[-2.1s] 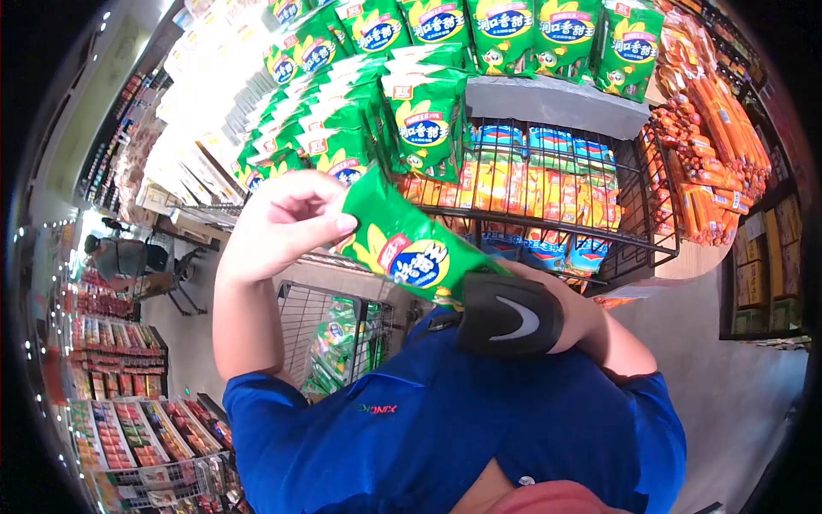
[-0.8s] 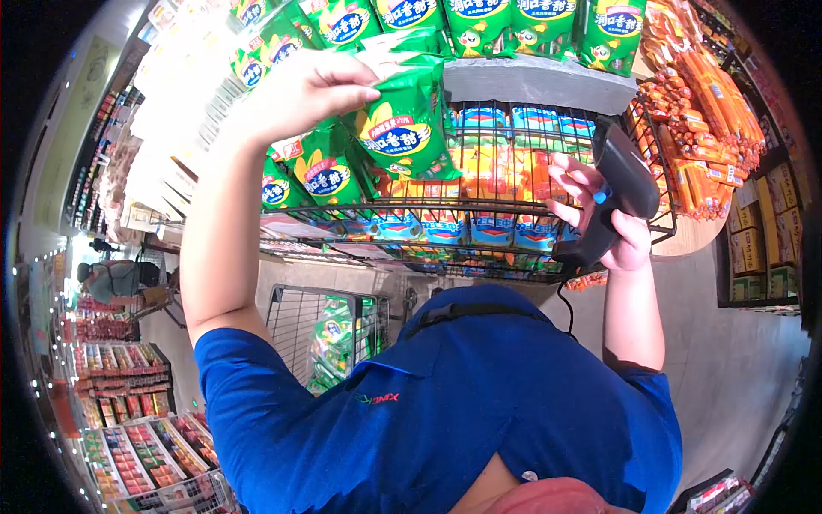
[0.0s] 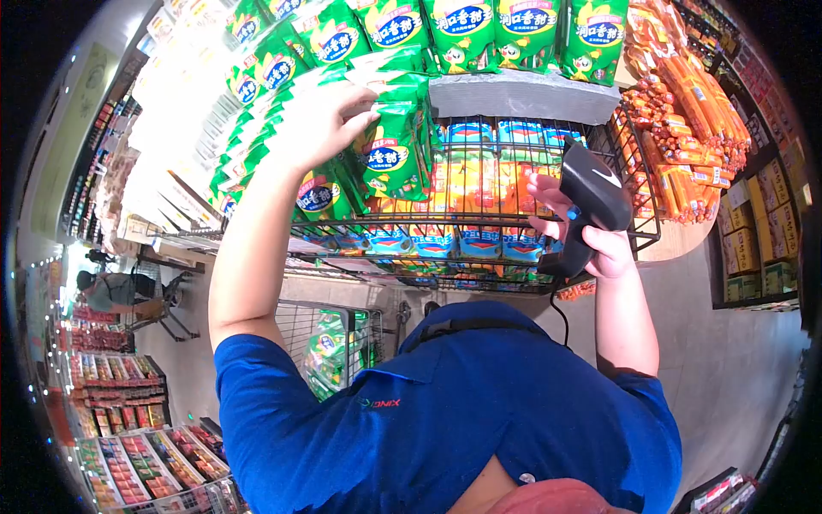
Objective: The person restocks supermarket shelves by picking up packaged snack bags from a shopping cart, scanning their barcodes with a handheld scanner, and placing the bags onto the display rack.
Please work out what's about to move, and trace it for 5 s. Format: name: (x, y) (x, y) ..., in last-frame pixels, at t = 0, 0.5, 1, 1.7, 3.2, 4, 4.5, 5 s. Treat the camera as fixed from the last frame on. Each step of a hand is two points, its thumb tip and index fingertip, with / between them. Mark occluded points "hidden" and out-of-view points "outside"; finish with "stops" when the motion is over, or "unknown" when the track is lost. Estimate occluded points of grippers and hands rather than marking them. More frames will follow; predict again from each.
black handheld barcode scanner: (592, 198) (590, 204) (454, 293) (324, 321) (333, 328) (325, 328) (416, 280) (481, 278)
green corn sausage snack bag: hidden hidden hidden hidden (264, 355) (253, 294) (292, 266) (388, 259)
left hand: (372, 114)/(368, 99) (394, 266)/(398, 261) (342, 327)/(340, 323) (337, 403)/(338, 406) (252, 362)/(256, 346) (234, 304)/(243, 281) (281, 224)/(300, 228) (363, 213)/(396, 199)
right hand: (588, 230)/(555, 176) (582, 240)/(560, 168) (456, 342)/(431, 275) (328, 350)/(330, 316) (339, 360)/(335, 322) (335, 363)/(314, 322) (446, 334)/(384, 268) (473, 307)/(419, 255)

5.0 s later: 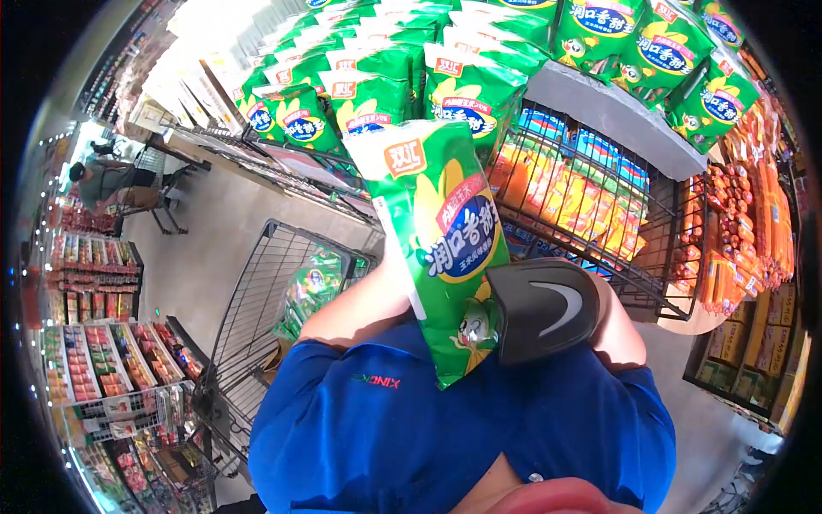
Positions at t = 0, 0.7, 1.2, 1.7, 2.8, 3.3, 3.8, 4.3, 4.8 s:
black handheld barcode scanner: (542, 310) (598, 259) (615, 284) (632, 273) (658, 256) (657, 254) stops
green corn sausage snack bag: (439, 242) (500, 179) (529, 196) (503, 103) (473, 135) (476, 136) (476, 139) (484, 136) (492, 125)
left hand: (430, 180)/(470, 176) (453, 109)/(477, 80) (437, 54)/(480, 76) (462, 19)/(456, 29) (468, 82)/(468, 76) (470, 83)/(473, 73) (479, 88)/(479, 73) (471, 66)/(479, 42) (476, 74)/(487, 52)
right hand: (523, 337)/(483, 256) (594, 319)/(556, 233) (588, 343)/(588, 240) (601, 313)/(616, 215) (648, 289)/(624, 219) (646, 289)/(619, 222) (643, 293)/(612, 223) (642, 295)/(619, 217) (635, 306)/(611, 233)

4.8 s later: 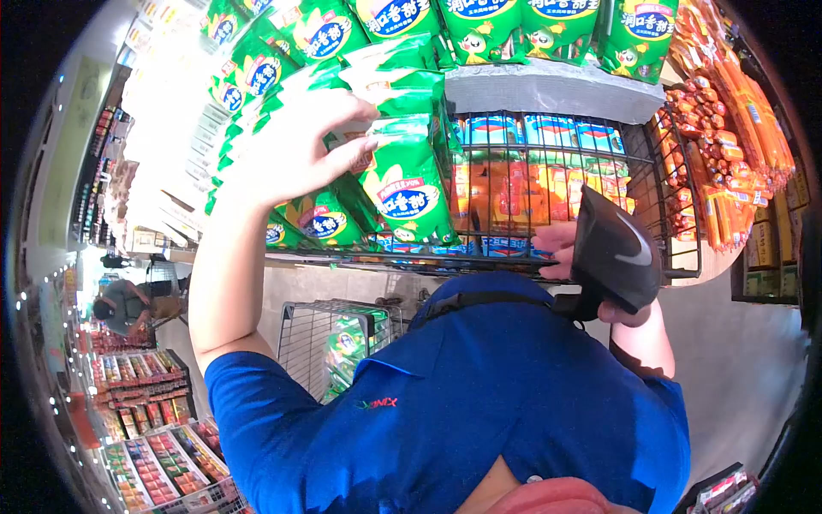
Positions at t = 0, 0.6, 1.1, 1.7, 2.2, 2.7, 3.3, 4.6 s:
black handheld barcode scanner: (614, 253) (617, 248) (619, 250) (618, 247) (610, 238) (616, 247) (611, 248) (367, 333)
green corn sausage snack bag: (406, 184) (401, 177) (402, 175) (394, 179) (388, 176) (385, 179) (392, 178) (397, 185)
left hand: (368, 143)/(371, 112) (367, 129)/(377, 102) (379, 133)/(385, 99) (444, 251)/(433, 244) (451, 258)/(437, 232) (443, 247)/(435, 226) (429, 245)/(421, 242) (367, 394)/(370, 395)
right hand: (606, 317)/(563, 244) (591, 284)/(553, 237) (611, 319)/(571, 248) (584, 265)/(567, 250) (566, 264)/(554, 236) (600, 328)/(564, 258) (594, 296)/(558, 234) (378, 367)/(373, 337)

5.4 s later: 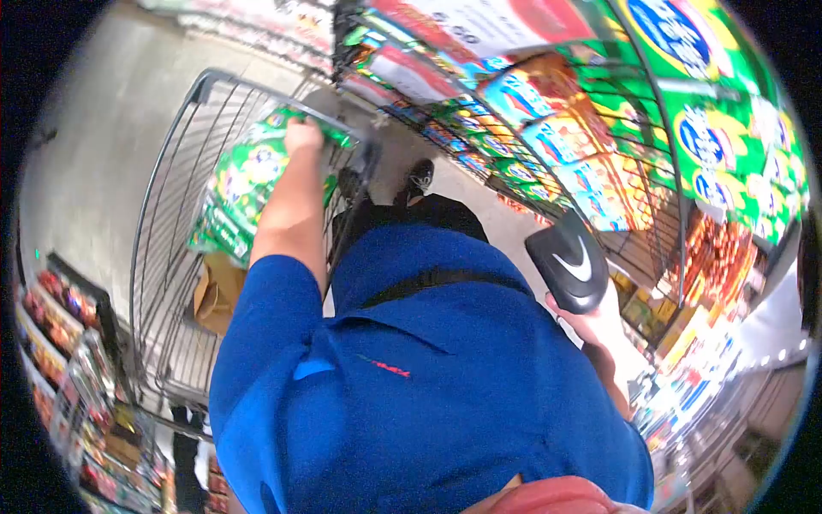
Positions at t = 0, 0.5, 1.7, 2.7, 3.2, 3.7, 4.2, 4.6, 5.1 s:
black handheld barcode scanner: (568, 261) (542, 246) (593, 304) (731, 310) (753, 300) (741, 267) (744, 262) (743, 281) (724, 275)
green corn sausage snack bag: (321, 130) (277, 176) (484, 186) (706, 301) (757, 228) (757, 238) (732, 234) (730, 227) (721, 198)
left hand: (310, 117)/(301, 124) (258, 182)/(259, 190) (411, 193)/(468, 136) (704, 321)/(709, 276) (756, 246)/(760, 216) (762, 242)/(777, 204) (726, 223)/(743, 195) (725, 212)/(758, 195) (707, 198)/(716, 175)
right hand: (545, 300)/(557, 265) (523, 297)/(537, 235) (581, 339)/(587, 291) (711, 338)/(738, 288) (732, 325)/(754, 282) (718, 294)/(741, 256) (718, 288)/(747, 254) (720, 303)/(749, 268) (702, 305)/(722, 275)

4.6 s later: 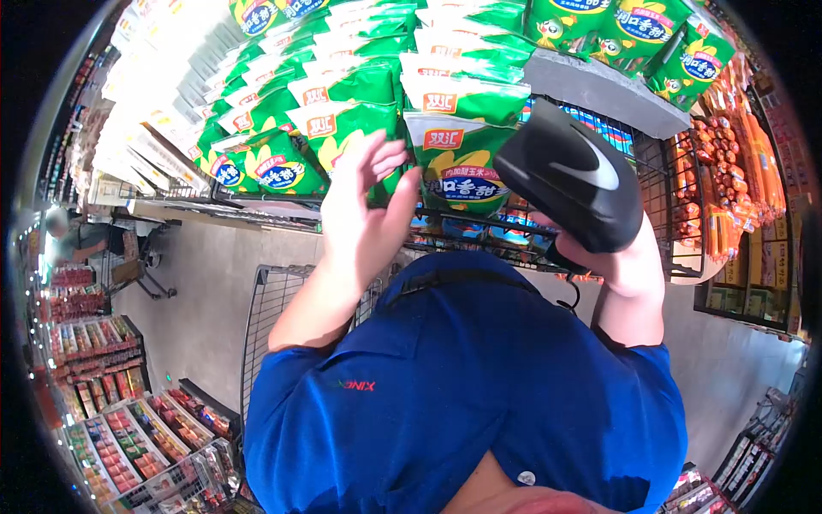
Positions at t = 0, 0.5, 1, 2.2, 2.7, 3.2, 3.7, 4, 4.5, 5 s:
black handheld barcode scanner: (570, 173) (524, 208) (531, 189) (645, 210) (613, 230) (655, 172) (559, 49) (536, 30) (563, 43) (571, 22)
green corn sausage snack bag: (462, 164) (448, 154) (441, 152) (467, 169) stops
left hand: (416, 176)/(383, 132) (429, 178)/(413, 154) (429, 177)/(412, 158) (482, 231)/(493, 220) (436, 310)/(435, 310) (359, 340)/(359, 342) (334, 350)/(337, 352) (335, 348)/(337, 351) (342, 342)/(345, 343) (345, 338)/(349, 339)
right hand: (560, 242)/(544, 152) (520, 269)/(510, 214) (524, 248)/(517, 192) (644, 258)/(611, 176) (590, 285)/(577, 210) (646, 197)/(617, 133) (556, 37)/(525, 53) (537, 27)/(506, 33) (566, 35)/(523, 51) (568, 15)/(536, 12)

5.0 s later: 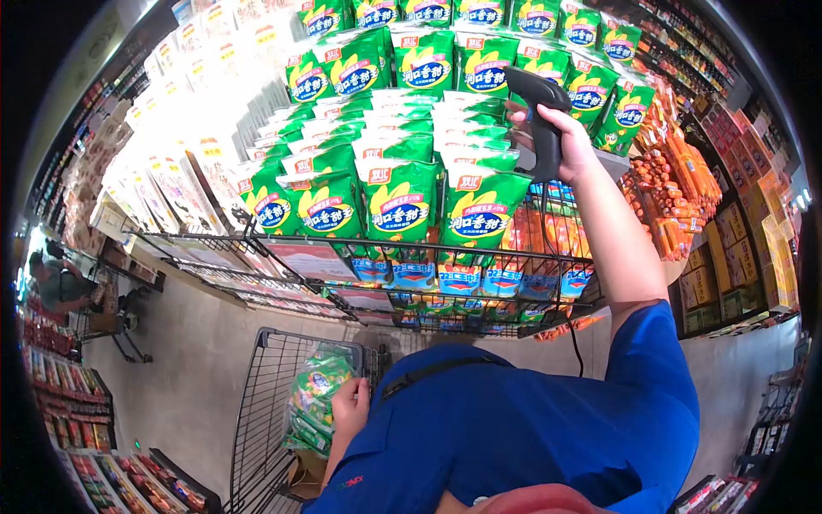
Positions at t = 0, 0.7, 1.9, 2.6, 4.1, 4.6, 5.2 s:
black handheld barcode scanner: (541, 108) (512, 104) (524, 100) (532, 104) (436, 339) (406, 344) (371, 351)
green corn sausage snack bag: hidden hidden hidden hidden (303, 427) (304, 430) (248, 418)
left hand: (364, 382)/(366, 385) (367, 381)/(369, 384) (367, 381)/(371, 385) (361, 388)/(367, 390) (322, 430)/(305, 437) (323, 437)/(304, 440) (275, 437)/(266, 412)
right hand: (540, 103)/(520, 103) (507, 106)/(499, 112) (520, 96)/(505, 100) (532, 101)/(516, 98) (443, 364)/(446, 351) (414, 368)/(416, 355) (386, 377)/(374, 358)

